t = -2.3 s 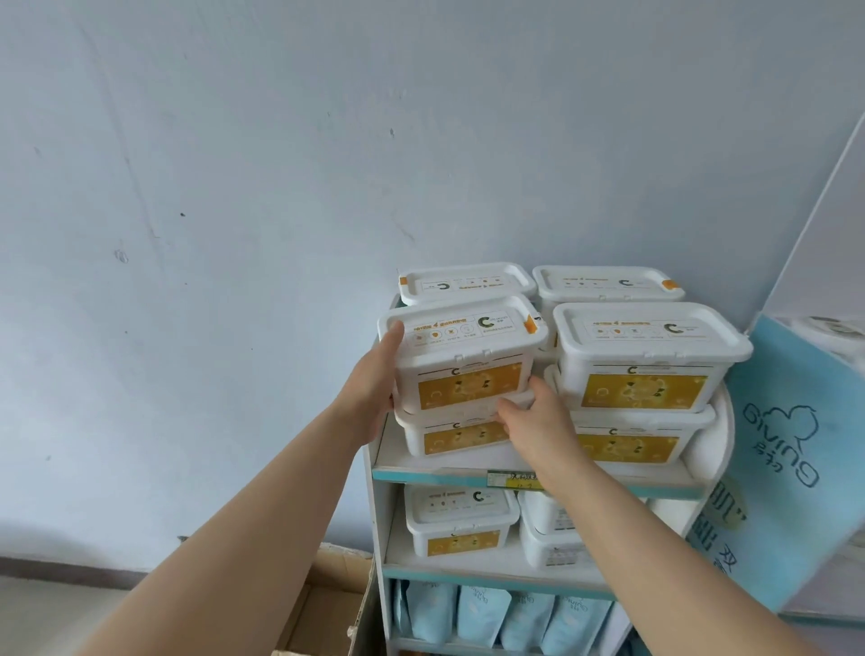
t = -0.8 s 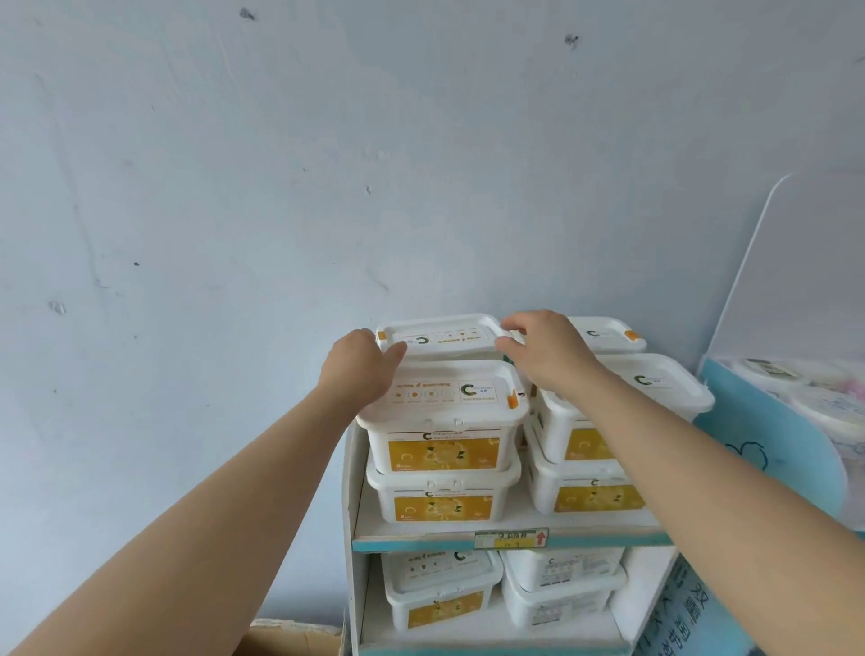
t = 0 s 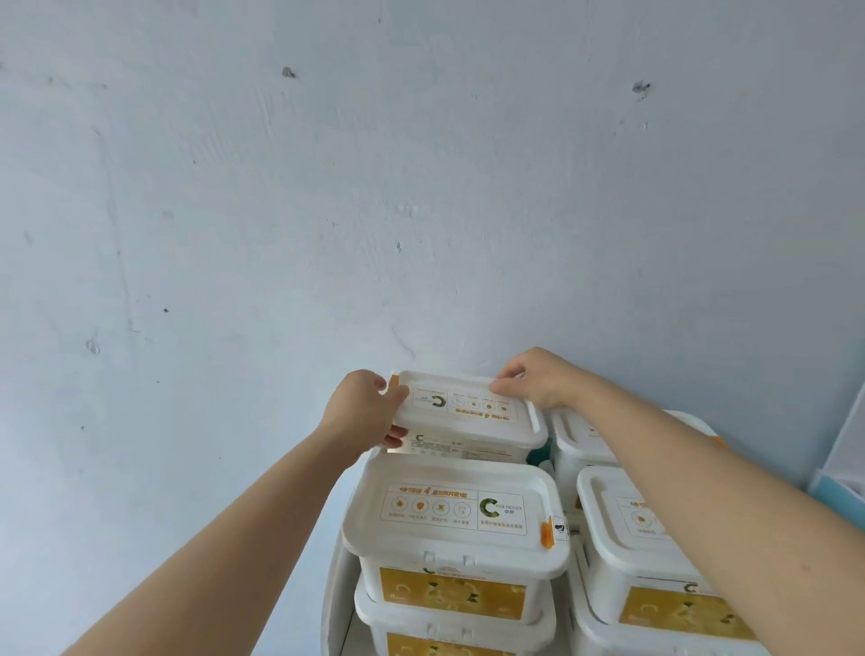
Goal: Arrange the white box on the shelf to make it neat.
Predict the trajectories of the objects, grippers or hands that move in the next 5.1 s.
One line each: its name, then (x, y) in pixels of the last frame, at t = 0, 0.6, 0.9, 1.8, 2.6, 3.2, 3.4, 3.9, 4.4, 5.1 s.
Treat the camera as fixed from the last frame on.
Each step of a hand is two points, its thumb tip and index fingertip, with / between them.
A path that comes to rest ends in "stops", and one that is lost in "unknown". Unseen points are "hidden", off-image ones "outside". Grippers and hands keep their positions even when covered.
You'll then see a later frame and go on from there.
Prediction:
white lidded box with yellow label: (469, 419) (456, 353) (479, 346) (469, 392) (465, 428) stops
left hand: (400, 385)/(384, 384) (479, 358)/(458, 372) (461, 363)/(452, 361) (400, 378)/(401, 394) (404, 410)/(400, 430) (411, 395)/(408, 411) (413, 393)/(411, 411) (410, 388)/(398, 422) (406, 458)/(391, 423) (413, 598)/(386, 521)
right hand: (489, 386)/(495, 392) (506, 323)/(518, 348) (503, 313)/(522, 328) (547, 357)/(537, 358) (501, 444)/(520, 409) (497, 445)/(511, 435) (496, 443)/(510, 435) (496, 445)/(508, 434) (529, 487)/(534, 443) (515, 632)/(534, 620)

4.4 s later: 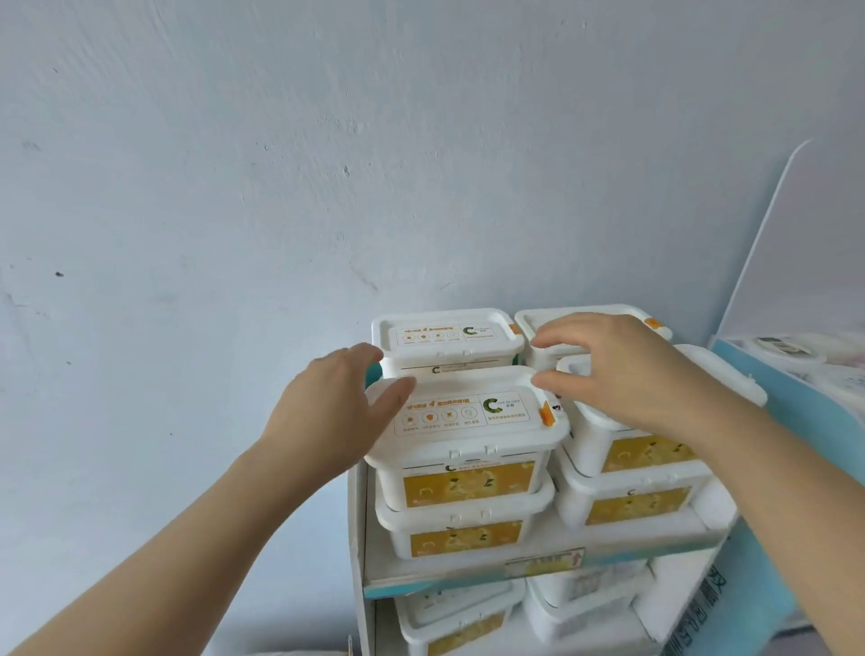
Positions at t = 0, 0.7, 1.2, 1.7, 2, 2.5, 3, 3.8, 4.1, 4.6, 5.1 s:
white lidded box with yellow label: (465, 527) (468, 522) (478, 513) (473, 509) stops
white lidded box with yellow label: (632, 496) (632, 496) (632, 496) (632, 490) (623, 486) (617, 484) (611, 476) stops
white lidded box with yellow label: (459, 619) (459, 619) (459, 619) (459, 619) (459, 619) (459, 619) (459, 619) (459, 619) (467, 614) (469, 654) outside
left hand: (412, 374)/(383, 348) (433, 498)/(394, 440) (462, 498)/(406, 454) (499, 501)/(404, 471) (496, 497)/(406, 475) (496, 498)/(407, 473) (487, 535)/(404, 500) outside/(436, 623) (451, 633)/(435, 602) (441, 627)/(417, 624) (443, 584)/(415, 555)
right hand: (531, 376)/(525, 340) (523, 501)/(534, 489) (562, 497)/(565, 479) (661, 488)/(704, 455) (647, 481)/(682, 454) (639, 479)/(678, 464) (633, 517)/(662, 480) (525, 650)/(540, 622) (499, 631)/(504, 598) (489, 631)/(493, 614) (461, 562)/(460, 522)

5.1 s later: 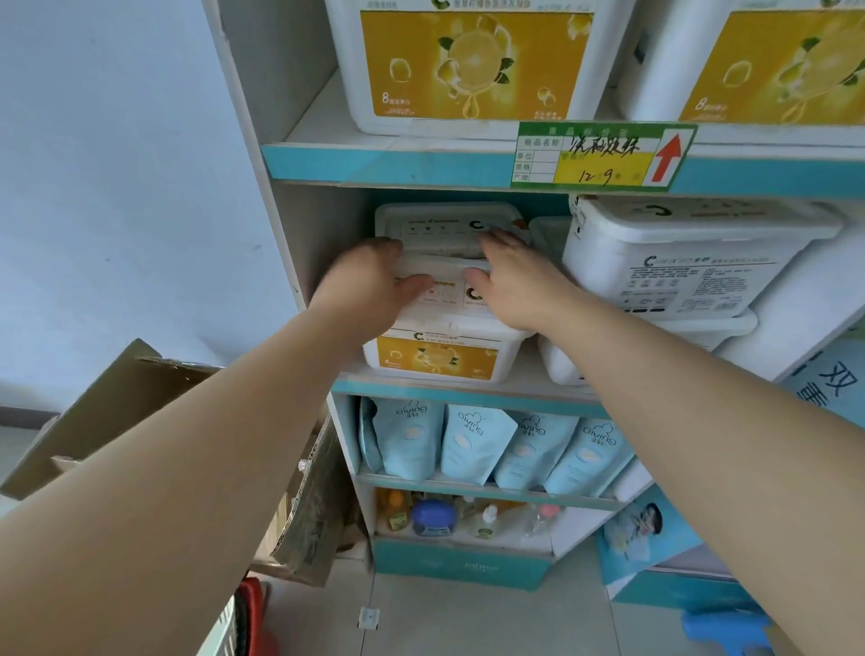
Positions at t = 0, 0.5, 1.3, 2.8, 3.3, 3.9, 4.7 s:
white lidded box with yellow label: (446, 229) (444, 232) (440, 231) (501, 243) stops
white lidded box with yellow label: (692, 260) (692, 260) (692, 260) (594, 265) (478, 264) (644, 264) (636, 263)
left hand: (430, 271)/(401, 243) (423, 266)/(403, 237) (417, 271)/(401, 246) (555, 284)/(505, 250) (497, 286)/(361, 227) (590, 307)/(541, 232) (587, 292)/(556, 271)
right hand: (464, 265)/(475, 228) (462, 259)/(453, 247) (499, 260)/(489, 274) (667, 304)/(695, 268) (561, 306)/(555, 241) (699, 290)/(683, 262) (714, 296)/(697, 278)

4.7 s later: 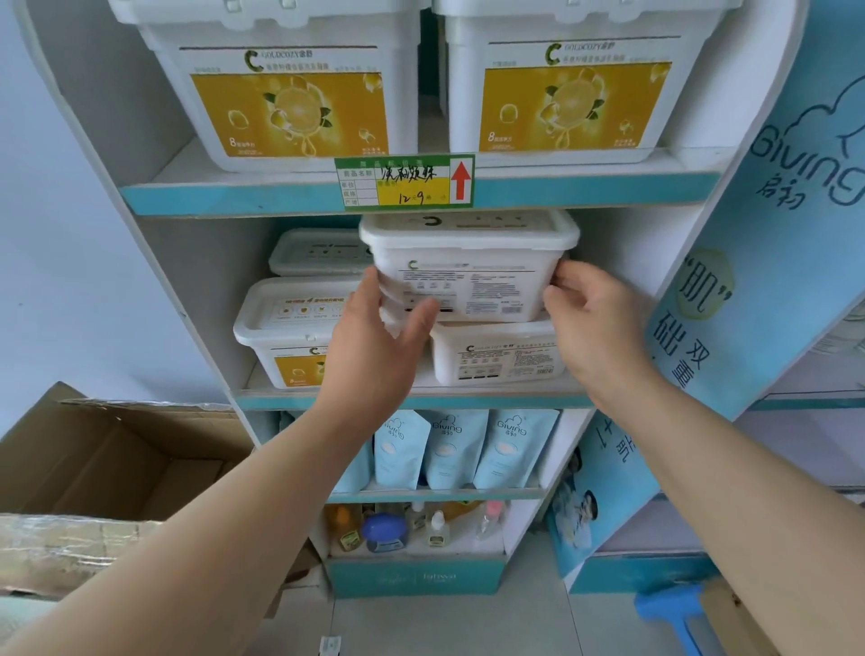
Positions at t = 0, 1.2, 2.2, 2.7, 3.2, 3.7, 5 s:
white lidded box with yellow label: (468, 265) (312, 267) stops
white lidded box with yellow label: (497, 354) (497, 354) (497, 354) (500, 332) (531, 343) (537, 340) (511, 334)
left hand: (434, 293)/(416, 278) (320, 309)/(240, 244) (272, 311)/(264, 315) (431, 345)/(421, 298) (484, 332)/(463, 301) (498, 325)/(480, 308) (481, 337)/(456, 285)
right hand: (551, 289)/(531, 275) (371, 267)/(385, 225) (392, 297)/(401, 273) (582, 349)/(567, 323) (549, 332)/(553, 310) (567, 347)/(575, 320) (538, 332)/(534, 304)

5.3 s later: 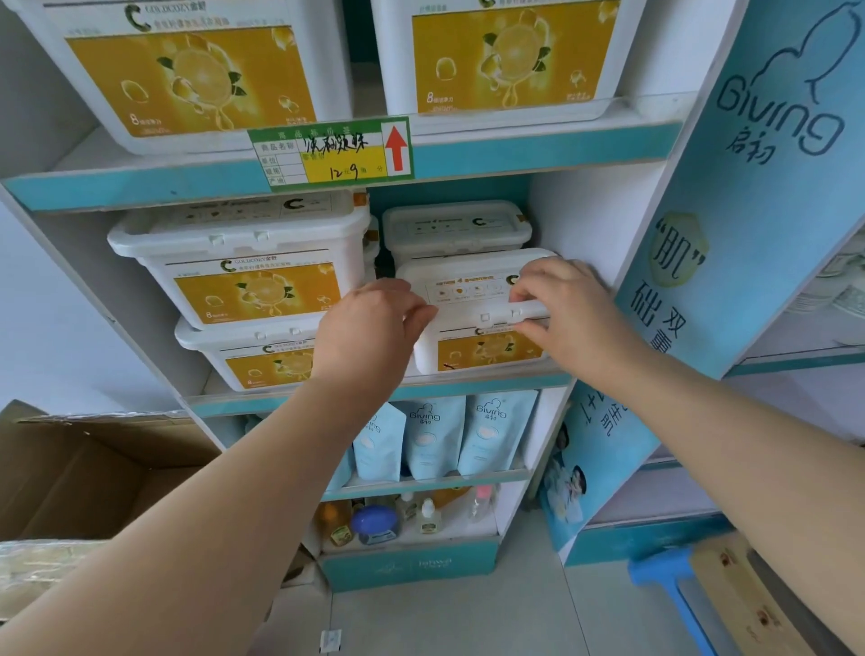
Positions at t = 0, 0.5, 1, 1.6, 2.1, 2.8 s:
left hand: (428, 300)/(421, 308) (405, 320)/(409, 304) (390, 328)/(391, 296) (336, 333)/(360, 328) (337, 335)/(354, 339) (339, 359)/(348, 337)
right hand: (518, 324)/(513, 302) (503, 313)/(499, 291) (501, 312)/(498, 283) (471, 318)/(474, 303) (474, 316)/(477, 293) (476, 334)/(474, 289)

